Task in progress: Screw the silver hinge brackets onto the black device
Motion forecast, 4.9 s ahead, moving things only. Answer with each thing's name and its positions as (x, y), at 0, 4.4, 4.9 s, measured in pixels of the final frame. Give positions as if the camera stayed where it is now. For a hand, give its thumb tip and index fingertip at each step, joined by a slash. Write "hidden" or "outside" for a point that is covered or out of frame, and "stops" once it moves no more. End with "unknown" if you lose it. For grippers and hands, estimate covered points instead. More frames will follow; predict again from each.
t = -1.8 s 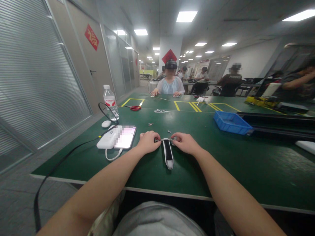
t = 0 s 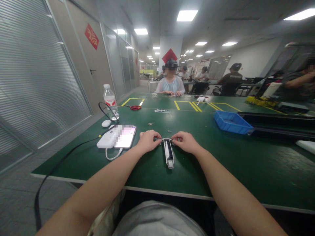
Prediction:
right hand: (174, 141)/(171, 140) (176, 130)/(170, 129) (176, 130)/(171, 129)

